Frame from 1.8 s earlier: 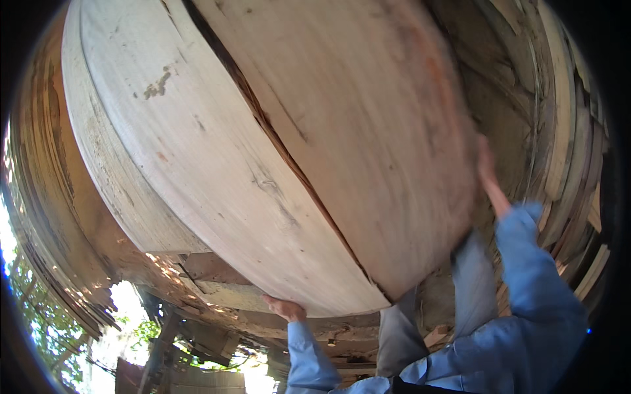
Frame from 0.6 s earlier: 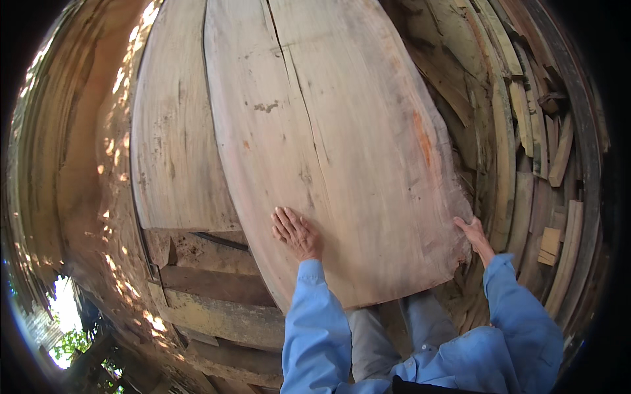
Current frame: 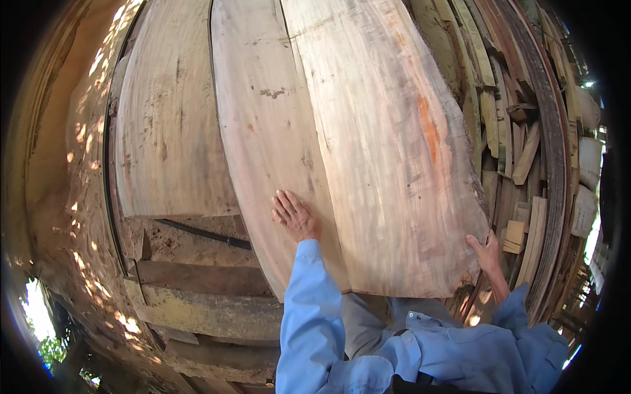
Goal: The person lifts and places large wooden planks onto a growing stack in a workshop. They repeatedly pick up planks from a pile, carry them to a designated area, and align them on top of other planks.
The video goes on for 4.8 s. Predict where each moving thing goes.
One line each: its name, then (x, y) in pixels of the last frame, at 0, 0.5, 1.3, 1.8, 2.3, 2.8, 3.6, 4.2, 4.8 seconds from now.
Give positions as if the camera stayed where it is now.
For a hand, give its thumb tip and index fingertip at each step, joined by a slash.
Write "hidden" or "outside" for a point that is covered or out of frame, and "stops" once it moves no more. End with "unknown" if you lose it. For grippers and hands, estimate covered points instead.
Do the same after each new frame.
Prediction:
wide live-edge plank with orange streak: (365, 84) (342, 87) (356, 85) (349, 96) (303, 105) (308, 116) (315, 158) (294, 82) (288, 89)
narrow pale plank with dark blemish: (261, 84) (261, 84) (261, 76) (262, 80) (217, 92) (221, 106) (224, 180) (222, 83) (250, 81)
left hand: (303, 204)/(286, 193) (268, 251)/(246, 251) (277, 265)/(272, 271) (285, 289)/(289, 282) (225, 293)/(235, 291) (221, 294)/(235, 295) (216, 290)/(229, 294) (234, 289)/(248, 290) (242, 290)/(255, 289)
right hand: (469, 238)/(476, 227) (447, 298)/(464, 276) (462, 279)/(470, 251) (436, 195)/(433, 198) (400, 205)/(398, 216) (399, 204)/(397, 220) (387, 194)/(385, 208) (387, 240)/(381, 240) (360, 264)/(333, 263)

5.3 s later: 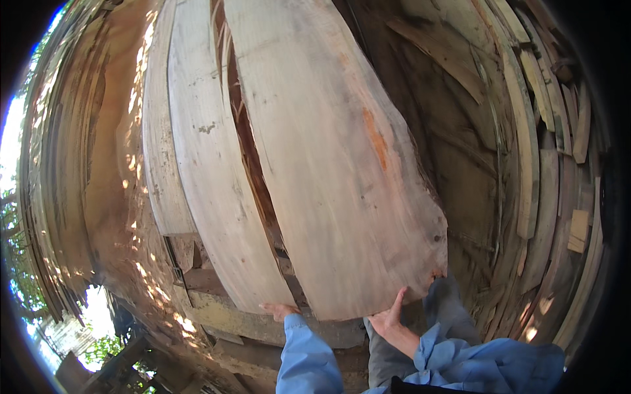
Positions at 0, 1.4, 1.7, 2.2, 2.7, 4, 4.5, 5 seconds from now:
wide live-edge plank with orange streak: (301, 108) (341, 34) (372, 32) (500, 71) (515, 42) hidden hidden hidden
left hand: (258, 304)/(277, 304) (362, 201)/(357, 204) (380, 228)/(372, 226) (461, 264)/(449, 256) (486, 165)/(480, 170) unknown
right hand: (408, 291)/(381, 288) (459, 277)/(443, 272) (469, 296)/(453, 292) (519, 312)/(503, 314) (553, 289)/(540, 291) unknown

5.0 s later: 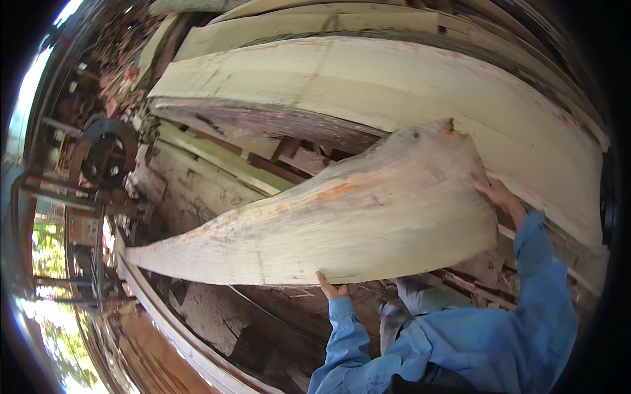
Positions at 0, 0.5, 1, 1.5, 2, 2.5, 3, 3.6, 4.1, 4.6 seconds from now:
wide live-edge plank with orange streak: (271, 241) (256, 247) (259, 240) (265, 239) (290, 245) (271, 243) (279, 248) (286, 254) (292, 240) (283, 241)
left hand: (316, 274)/(325, 266) (333, 264)/(347, 254) (318, 298)/(328, 293) (229, 228)/(219, 213) (232, 221)/(228, 222) (234, 218)/(232, 219) (234, 222)/(230, 224) (190, 237)/(189, 241) (199, 230)/(199, 233) (222, 233)/(224, 232)
right hand: (478, 188)/(479, 185) (409, 274)/(402, 271) (396, 257)/(395, 251) (393, 265)/(393, 260) (353, 284)/(350, 275) (280, 285)/(277, 277) (258, 275)/(260, 268) (258, 280)/(264, 276) (278, 273)/(285, 267) (332, 262)/(338, 255)

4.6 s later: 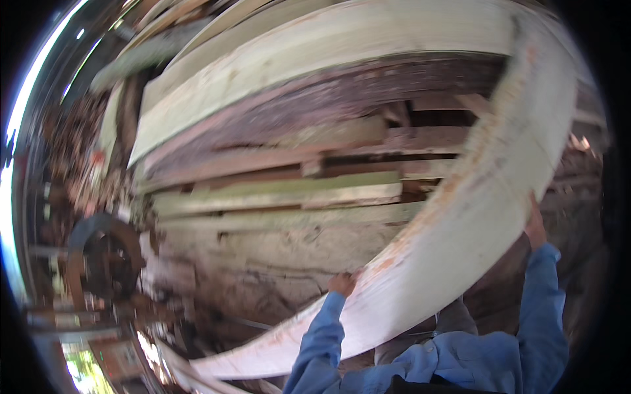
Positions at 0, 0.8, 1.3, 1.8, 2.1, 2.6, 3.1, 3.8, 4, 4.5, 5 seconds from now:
wide live-edge plank with orange streak: (468, 217) (470, 226) (464, 227) (452, 237) (444, 224) (449, 140) (374, 148) (452, 92) (452, 93) (436, 47) (342, 29)
left hand: (358, 274)/(350, 274) (359, 276)/(352, 280) (303, 308)/(299, 304) (294, 292)/(290, 289) (269, 281)/(264, 278) (246, 222)/(243, 223) (262, 154)/(249, 177) (284, 145)/(272, 156) (278, 143)/(267, 155) (254, 83)/(242, 98) (287, 23)/(275, 25)
right hand: (530, 191)/(519, 190) (515, 262)/(504, 258) (468, 276)/(451, 269) (483, 275)/(464, 265) (499, 244)/(483, 233) (514, 155)/(499, 149) (518, 121)/(508, 124) (510, 103)/(498, 107) (509, 104)/(497, 106) (502, 57)/(492, 63) (445, 63)/(446, 72)

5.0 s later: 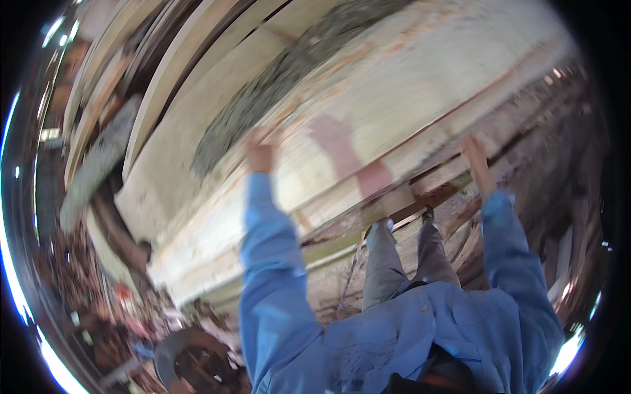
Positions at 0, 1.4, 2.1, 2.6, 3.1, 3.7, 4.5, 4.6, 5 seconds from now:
wide live-edge plank with orange streak: (355, 123) (282, 173) (286, 173) (279, 170) (262, 173) (343, 113) (402, 79) (376, 101) (348, 118)
long pale plank with brown cross stains: (380, 172) (380, 172) (380, 172) (380, 172) (380, 172) (320, 195) (374, 164) stops
left hand: (283, 137)/(262, 135) (297, 242)/(314, 250) (296, 237)/(314, 246) (291, 234)/(307, 247) (287, 223)/(297, 240) (289, 203)/(276, 217) (330, 156)/(308, 148) (335, 159)/(313, 150) (350, 158)/(323, 150)
right hand: (466, 136)/(464, 136) (280, 133)/(279, 115) (269, 127)/(282, 113) (266, 124)/(285, 111) (260, 140)/(275, 124) (328, 155)/(333, 129) (474, 89)/(487, 75) (467, 74)/(478, 62) (459, 64)/(464, 48)

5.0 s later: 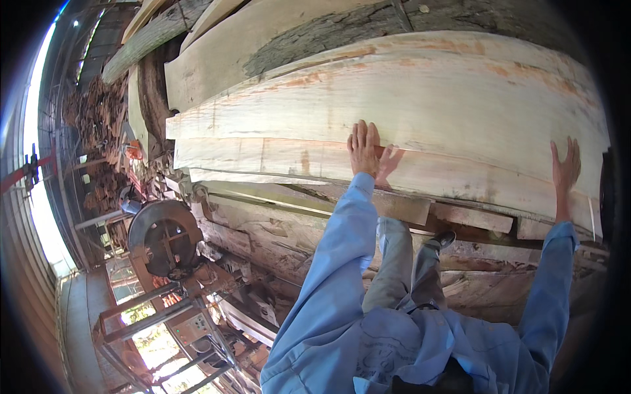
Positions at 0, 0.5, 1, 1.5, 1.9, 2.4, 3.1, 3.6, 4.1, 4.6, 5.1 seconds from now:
wide live-edge plank with orange streak: (414, 106) (409, 104) (411, 102) (401, 99) (401, 95) (366, 95) (352, 99) (349, 97) (345, 109) (359, 86) (359, 86)
long pale plank with brown cross stains: (404, 169) (404, 169) (404, 169) (385, 159) (385, 165) (371, 157) (366, 162) (364, 156) (365, 173) (367, 126) (367, 126)
right hand: (555, 144)/(570, 135) (556, 146)/(571, 138) (556, 145)/(570, 136) (558, 142)/(571, 133) (559, 146)/(572, 135) (506, 95)/(518, 80) (420, 62)/(437, 41) (413, 59)/(431, 40) (414, 67)/(429, 49) (405, 67)/(422, 45) (393, 235)/(396, 215)

